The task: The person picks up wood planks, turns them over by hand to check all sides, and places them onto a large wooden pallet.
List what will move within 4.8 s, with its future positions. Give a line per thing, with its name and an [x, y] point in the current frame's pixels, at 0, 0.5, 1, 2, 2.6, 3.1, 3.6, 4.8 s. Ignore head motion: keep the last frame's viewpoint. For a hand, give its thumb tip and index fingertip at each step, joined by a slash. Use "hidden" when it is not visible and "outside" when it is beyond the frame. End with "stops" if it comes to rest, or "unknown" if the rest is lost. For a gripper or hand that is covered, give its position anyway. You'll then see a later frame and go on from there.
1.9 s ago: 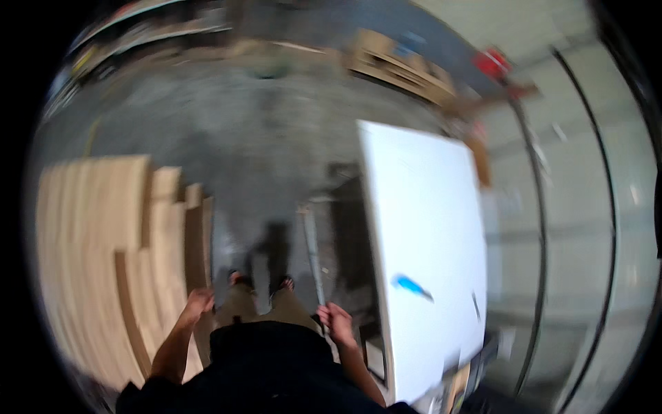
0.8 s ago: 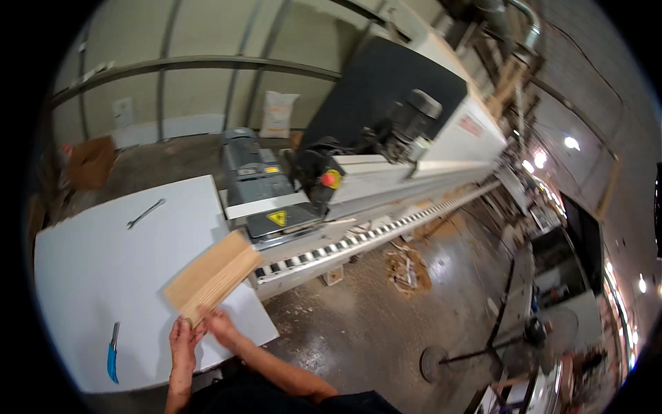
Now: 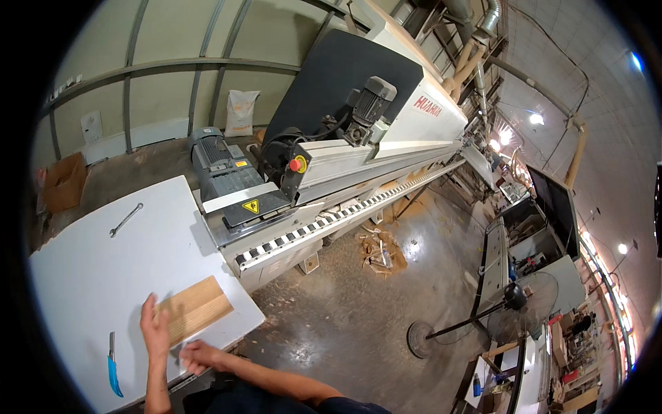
left hand: [162, 314]/[151, 297] [263, 331]/[268, 315] [268, 336]/[272, 320] [186, 322]/[177, 303] [179, 320]/[171, 303] stops
right hand: [182, 350]/[184, 359] [174, 391]/[167, 394] [182, 398]/[177, 400] [299, 397]/[302, 404] [293, 372]/[294, 379] [290, 377]/[291, 383] [289, 378]/[289, 384] [290, 383]/[290, 389]

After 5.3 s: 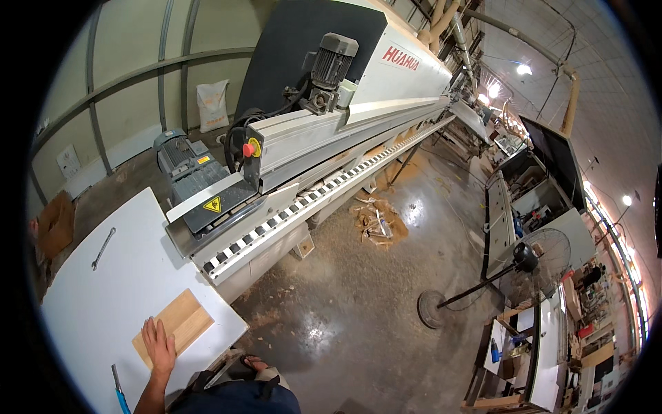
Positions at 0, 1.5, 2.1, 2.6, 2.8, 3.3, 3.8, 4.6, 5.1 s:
left hand: [169, 340]/[158, 324] [169, 337]/[154, 321] [171, 339]/[155, 324] [205, 330]/[186, 315] [200, 332]/[181, 317] [172, 344]/[151, 334] unknown
right hand: [298, 383]/[298, 388] [286, 321]/[286, 320] [216, 323]/[219, 303] [221, 324]/[219, 307] [223, 321]/[221, 305] [227, 318]/[229, 301] [225, 316]/[229, 299] [220, 320]/[224, 303] [222, 321]/[222, 305]

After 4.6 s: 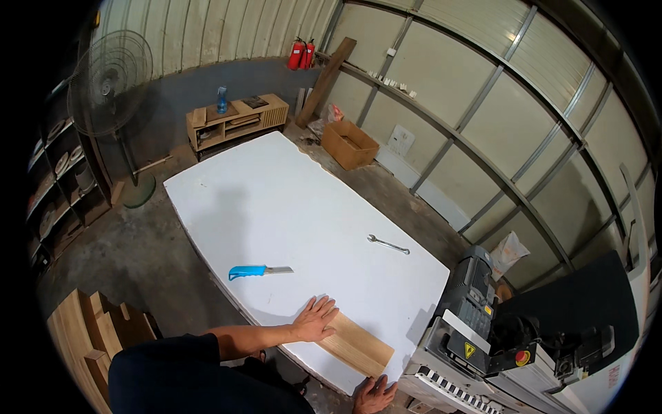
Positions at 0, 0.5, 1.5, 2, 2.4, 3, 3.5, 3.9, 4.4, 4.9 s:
left hand: [334, 331]/[335, 309] [331, 330]/[333, 307] [329, 329]/[333, 306] [331, 328]/[334, 306] [332, 329]/[334, 306] [334, 330]/[336, 306] [349, 361]/[367, 336] [351, 373]/[380, 361] [360, 370]/[388, 367] [358, 379]/[383, 372]
right hand: [372, 379]/[386, 378] [369, 380]/[384, 377] [369, 379]/[384, 376] [371, 379]/[385, 376] [372, 380]/[385, 377] [372, 380]/[386, 376] [375, 365]/[384, 357] [374, 366]/[382, 358] [381, 373]/[391, 365] [386, 374]/[395, 366]

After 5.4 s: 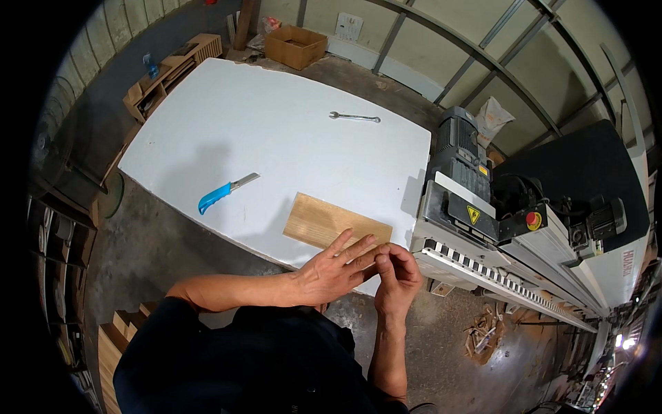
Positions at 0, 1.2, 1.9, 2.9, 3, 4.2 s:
left hand: [357, 281]/[361, 272] [334, 293]/[357, 278] [344, 290]/[371, 277] [348, 288]/[374, 273] [347, 289]/[373, 275] [359, 274]/[374, 258]
right hand: [381, 256]/[387, 246] [381, 284]/[384, 285] [399, 274]/[387, 275] [401, 265]/[394, 265] [397, 266]/[392, 266] [442, 268]/[415, 254]

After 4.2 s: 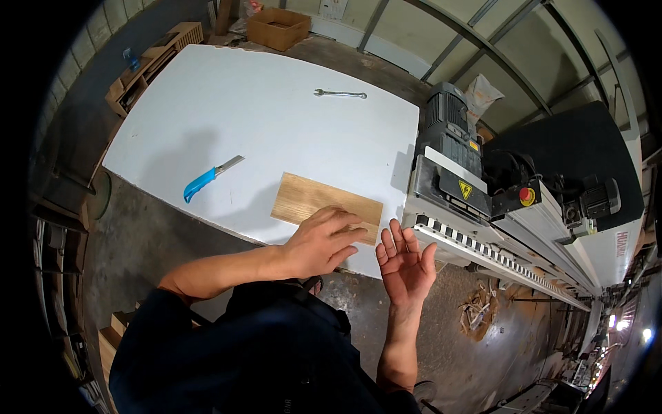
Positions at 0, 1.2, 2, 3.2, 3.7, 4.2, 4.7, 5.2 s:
light wood plank: hidden hidden hidden [498, 227] [498, 227] [443, 185] [359, 188] [327, 205]
left hand: [351, 254]/[366, 236] [293, 214]/[294, 189] [288, 209]/[291, 187] [296, 212]/[295, 191] [292, 209]/[287, 189] [310, 211]/[308, 190] [318, 207]/[316, 186] [279, 210]/[277, 187]
right hand: [437, 245]/[408, 231] [359, 249]/[375, 236] [359, 249]/[374, 237] [361, 252]/[375, 237] [408, 203]/[398, 204] [422, 186]/[411, 188] [337, 220]/[336, 222] [370, 247]/[371, 249]

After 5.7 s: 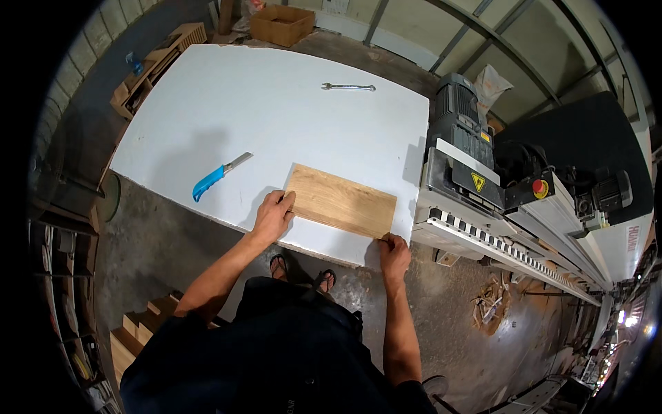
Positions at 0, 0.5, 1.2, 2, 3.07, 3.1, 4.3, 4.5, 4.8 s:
light wood plank: [340, 201] [340, 202] [330, 204] [326, 204] [321, 202] [321, 202] hidden hidden hidden
light wood plank: hidden [527, 235] [527, 235] [527, 235] [401, 178] [390, 179] [335, 197] stops
left hand: [291, 215]/[294, 194] [288, 213]/[293, 193] [276, 216]/[280, 198] [277, 216]/[279, 199] [333, 215]/[330, 199] [331, 213]/[329, 199] [278, 217]/[280, 191] [277, 217]/[280, 191] [281, 214]/[277, 185]
right hand: [383, 242]/[388, 237] [384, 241]/[389, 238] [374, 242]/[380, 239] [387, 200]/[385, 213] [377, 199]/[374, 194] [367, 202]/[365, 198] [374, 244]/[380, 239] [373, 245]/[379, 240] [376, 239]/[378, 240]

